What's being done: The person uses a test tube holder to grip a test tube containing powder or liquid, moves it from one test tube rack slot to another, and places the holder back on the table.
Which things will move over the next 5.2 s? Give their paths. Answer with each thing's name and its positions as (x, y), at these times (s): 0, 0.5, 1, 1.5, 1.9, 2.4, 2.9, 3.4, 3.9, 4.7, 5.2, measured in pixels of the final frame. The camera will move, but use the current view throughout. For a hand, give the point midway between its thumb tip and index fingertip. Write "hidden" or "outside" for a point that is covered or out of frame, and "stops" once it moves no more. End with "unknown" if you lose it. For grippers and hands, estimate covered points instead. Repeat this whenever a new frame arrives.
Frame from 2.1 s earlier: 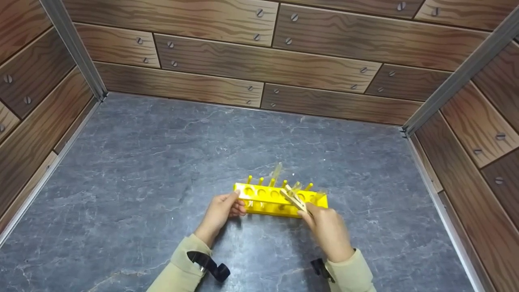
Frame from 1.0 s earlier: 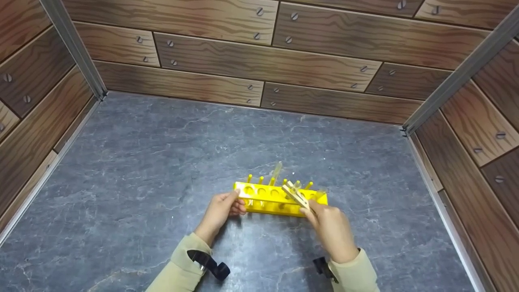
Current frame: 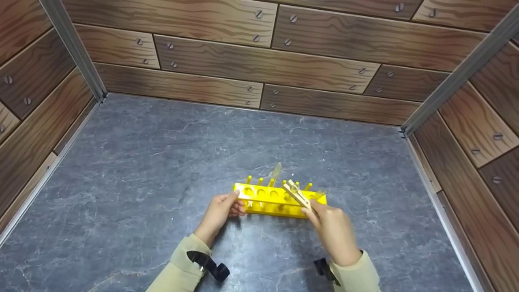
wooden test tube holder: (298, 195) (298, 194) (300, 193) (302, 192) (302, 191) (304, 191) (306, 192) (311, 191) (313, 192) (321, 194) (327, 195)
right hand: (312, 215) (312, 213) (312, 212) (313, 210) (314, 208) (316, 206) (317, 204) (321, 205) (324, 206) (330, 209) (337, 213)

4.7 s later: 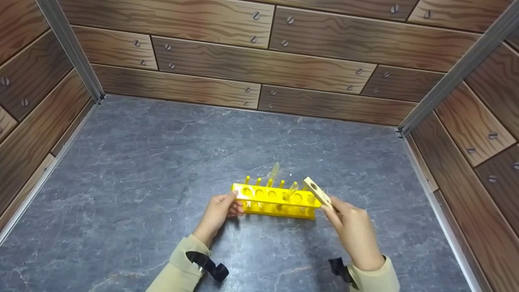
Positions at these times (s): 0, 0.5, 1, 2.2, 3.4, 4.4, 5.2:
wooden test tube holder: (319, 193) (325, 195) (328, 196) (338, 198) (341, 204) (340, 214) (340, 218)
right hand: (328, 208) (334, 212) (338, 212) (346, 213) (348, 217) (346, 227) (345, 230)

